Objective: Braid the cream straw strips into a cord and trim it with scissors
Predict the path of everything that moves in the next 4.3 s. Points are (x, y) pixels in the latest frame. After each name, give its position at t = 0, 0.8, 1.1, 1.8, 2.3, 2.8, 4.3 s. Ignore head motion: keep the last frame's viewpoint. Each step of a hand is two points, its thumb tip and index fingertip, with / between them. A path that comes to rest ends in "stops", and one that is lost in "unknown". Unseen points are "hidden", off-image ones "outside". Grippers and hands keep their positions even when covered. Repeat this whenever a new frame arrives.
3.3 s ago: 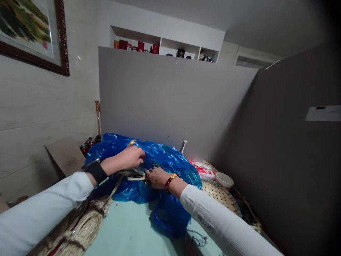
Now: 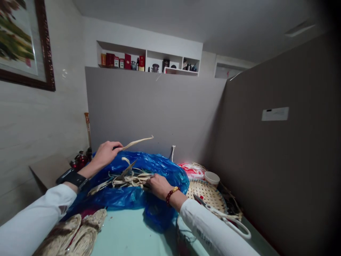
cream straw strip: (134, 142) (170, 148) (170, 158) (183, 223) outside outside outside
left hand: (124, 149)/(123, 147) (134, 174)/(136, 168) (136, 190)/(138, 182) (183, 254)/(180, 245) outside outside (164, 242)/(160, 246)
right hand: (147, 188)/(147, 183) (159, 151)/(159, 150) (161, 167)/(161, 168) (182, 249)/(178, 247) outside outside unknown

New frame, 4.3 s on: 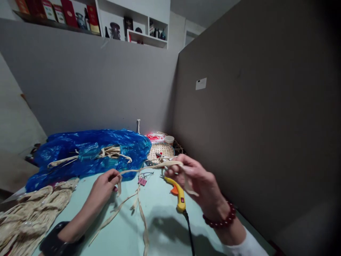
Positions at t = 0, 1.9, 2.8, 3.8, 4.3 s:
cream straw strip: (157, 166) (157, 215) (149, 193) stops
left hand: (122, 176)/(120, 180) (131, 214)/(135, 237) (140, 185)/(137, 192) (143, 187)/(140, 195) (145, 187)/(142, 194)
right hand: (185, 168)/(182, 168) (162, 164)/(155, 167) (147, 202)/(150, 206) (150, 189)/(153, 199) (144, 192)/(151, 200)

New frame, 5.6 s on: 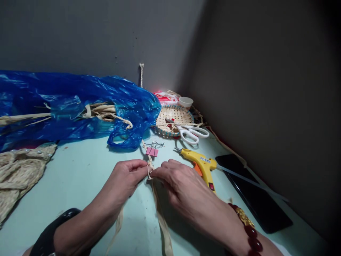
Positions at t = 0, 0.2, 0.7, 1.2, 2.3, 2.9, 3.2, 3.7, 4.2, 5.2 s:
cream straw strip: (155, 178) (216, 185) (204, 179) (200, 178) (197, 175) (199, 180) (201, 185) (202, 187) (204, 187) hidden
braided cream straw cord: (150, 169) (150, 167) (150, 167) (147, 163) (147, 162) (146, 165) (147, 166) (148, 165) stops
left hand: (155, 168)/(152, 173) (156, 166)/(153, 172) (154, 169)/(151, 174) (153, 168)/(150, 175) (151, 165)/(144, 178) (152, 170)/(146, 175) (148, 169)/(145, 179) (149, 168)/(145, 176) (149, 161)/(149, 168) (147, 168)/(144, 178)
right hand: (166, 181)/(155, 188) (169, 178)/(160, 174) (159, 170)/(160, 177) (155, 170)/(153, 177) (154, 168)/(154, 174) (153, 174)/(152, 179) (154, 172)/(154, 178) (157, 172)/(154, 178) (159, 170)/(155, 179) (156, 175)/(155, 183)

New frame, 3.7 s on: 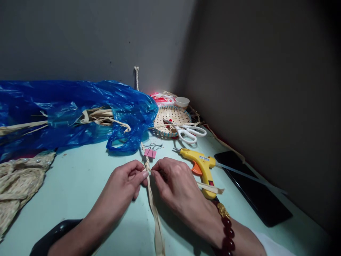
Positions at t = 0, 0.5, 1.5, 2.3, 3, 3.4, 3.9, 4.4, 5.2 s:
left hand: (149, 170)/(146, 178) (149, 163)/(149, 170) (147, 170)/(144, 180) (152, 170)/(145, 178) (151, 174)/(147, 178) (149, 173)/(145, 179) (148, 172)/(145, 183) (148, 175)/(144, 190) (154, 171)/(154, 179)
right hand: (157, 173)/(155, 180) (159, 172)/(155, 180) (157, 177)/(156, 185) (142, 196)/(146, 188) (155, 172)/(151, 180) (154, 171)/(153, 179) (151, 173)/(151, 184) stops

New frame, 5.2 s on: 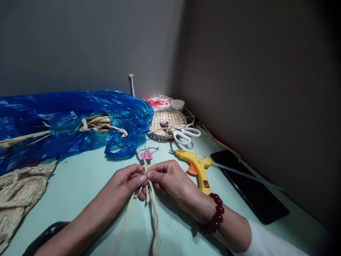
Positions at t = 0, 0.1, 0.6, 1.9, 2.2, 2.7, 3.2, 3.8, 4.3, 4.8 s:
braided cream straw cord: (145, 169) (144, 170) (147, 172) (145, 172) (145, 173) (147, 173) (148, 173) (148, 174) stops
left hand: (149, 173)/(149, 182) (151, 176)/(149, 181) (148, 177)/(147, 186) (151, 176)/(145, 189) (150, 179)/(145, 192) (151, 183)/(149, 202) (158, 200)/(152, 220) (154, 180)/(147, 192) (151, 183)/(143, 195) (154, 185)/(152, 196)
right hand: (146, 175)/(146, 187) (146, 176)/(147, 187) (151, 178)/(148, 190) (148, 182)/(153, 189) (148, 184)/(151, 194) (155, 180)/(154, 195) (154, 184)/(155, 194) (156, 183)/(150, 196) (151, 217)/(146, 209) (149, 183)/(150, 196)

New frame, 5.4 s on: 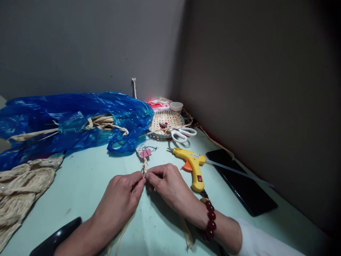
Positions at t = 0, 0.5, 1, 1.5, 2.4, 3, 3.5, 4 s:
left hand: (144, 179)/(142, 193) (150, 200)/(153, 208) (144, 175)/(145, 177) (153, 177)/(147, 184) (150, 180)/(146, 186) (149, 183)/(148, 198) (151, 200)/(158, 203) (151, 175)/(149, 188)
right hand: (150, 175)/(157, 187) (150, 178)/(149, 193) (149, 176)/(146, 190) (165, 189)/(157, 194) (151, 182)/(153, 186) (152, 180)/(157, 194) (149, 183)/(152, 194) (151, 183)/(149, 197)

